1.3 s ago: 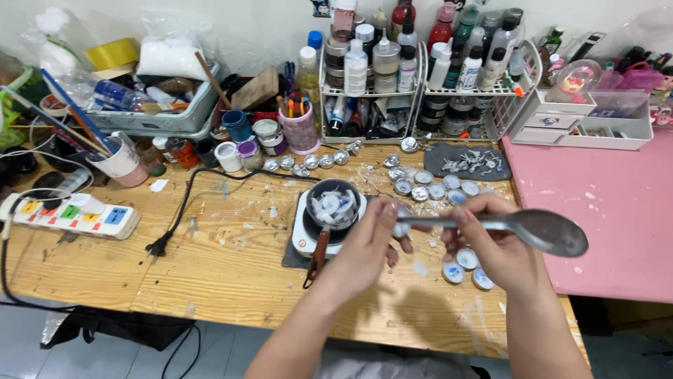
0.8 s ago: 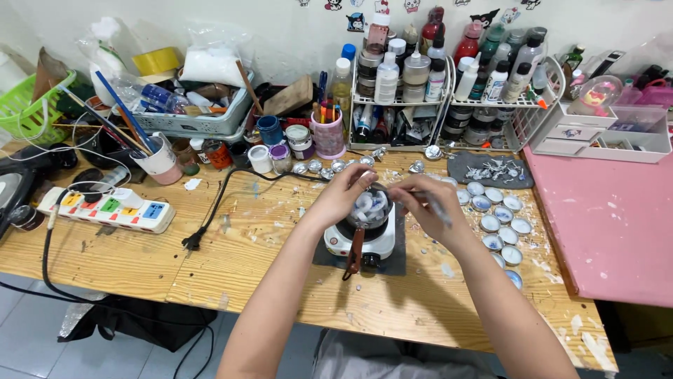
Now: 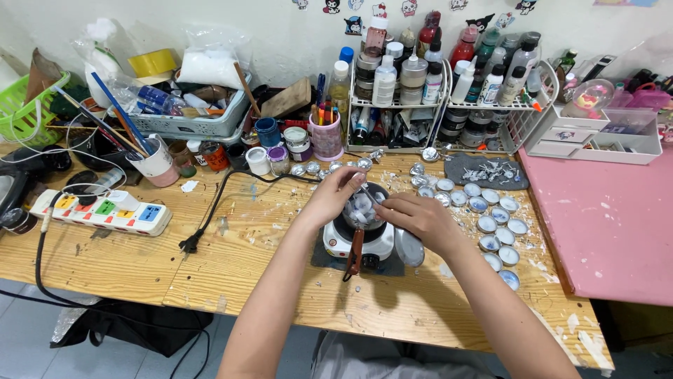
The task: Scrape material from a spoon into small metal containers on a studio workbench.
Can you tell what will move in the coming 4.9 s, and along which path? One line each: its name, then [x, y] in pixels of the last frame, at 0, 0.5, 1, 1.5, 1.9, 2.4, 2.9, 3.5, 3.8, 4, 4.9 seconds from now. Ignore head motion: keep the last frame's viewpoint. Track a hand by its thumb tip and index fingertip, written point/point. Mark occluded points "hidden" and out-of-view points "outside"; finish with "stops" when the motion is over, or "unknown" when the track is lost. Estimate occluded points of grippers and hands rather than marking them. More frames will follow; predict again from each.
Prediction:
large metal spoon: [395, 226] [408, 224] [487, 215] [561, 256] [497, 234] [476, 236] [484, 227] [485, 232] [483, 234] [481, 236] [480, 247]
small metal tealight cup: [361, 183] [358, 182] [374, 183] [461, 222] [446, 209] [433, 208] [430, 211] [432, 213] [430, 212] [430, 211] [441, 212]
left hand: [363, 176]/[364, 172] [365, 176]/[364, 172] [382, 187]/[381, 173] [466, 219]/[460, 210] [438, 198]/[454, 200] [420, 197]/[442, 201] [420, 202]/[438, 208] [421, 203]/[439, 211] [419, 202]/[433, 211] [416, 202]/[438, 207] [425, 201]/[447, 210]
right hand: [393, 218]/[375, 207] [390, 220]/[383, 207] [485, 206]/[453, 207] [565, 237]/[527, 240] [488, 223]/[484, 219] [468, 222]/[458, 220] [473, 214]/[455, 215] [475, 219]/[452, 218] [474, 219]/[450, 216] [473, 221]/[455, 219] [473, 230]/[462, 226]

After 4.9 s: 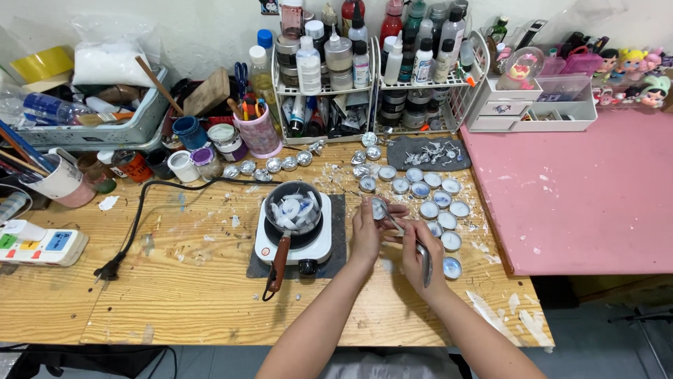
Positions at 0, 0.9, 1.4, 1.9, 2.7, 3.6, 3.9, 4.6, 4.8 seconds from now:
large metal spoon: [415, 244] [409, 252] [418, 237] [434, 230] [403, 256] [430, 239] [455, 236] [424, 238] [424, 235]
small metal tealight cup: [379, 208] [382, 212] [376, 212] [380, 214] [379, 212] [396, 210] [416, 202] [393, 209] [389, 207]
left hand: [361, 199]/[386, 205] [368, 202]/[390, 204] [362, 204]/[383, 210] [366, 204]/[390, 212] [368, 204]/[387, 206] [386, 211]/[391, 203] [354, 202]/[376, 187] [389, 211]/[391, 216] [384, 211]/[388, 224]
right hand: [407, 227]/[397, 223] [401, 234]/[393, 230] [406, 221]/[392, 220] [420, 214]/[400, 216] [393, 234]/[388, 228] [416, 222]/[410, 219] [442, 215]/[436, 217] [413, 223]/[406, 219] [416, 222]/[409, 225]

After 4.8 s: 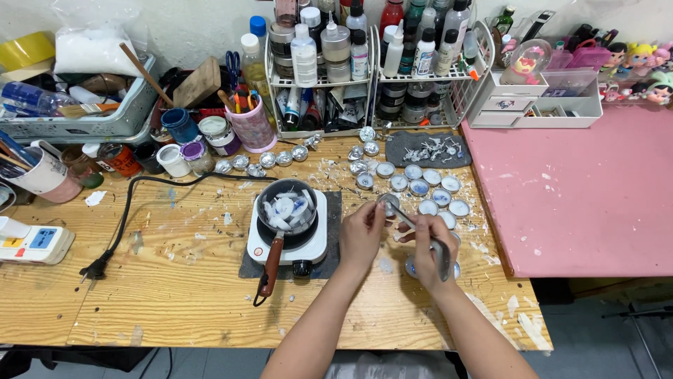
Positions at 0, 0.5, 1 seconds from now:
large metal spoon: [424, 234] [454, 232] [440, 220]
small metal tealight cup: [388, 204] [383, 198] [399, 212]
left hand: [383, 207]/[387, 220] [377, 203]/[381, 208] [393, 209]/[391, 210]
right hand: [416, 220]/[408, 223] [459, 216]/[443, 215] [414, 216]/[428, 221]

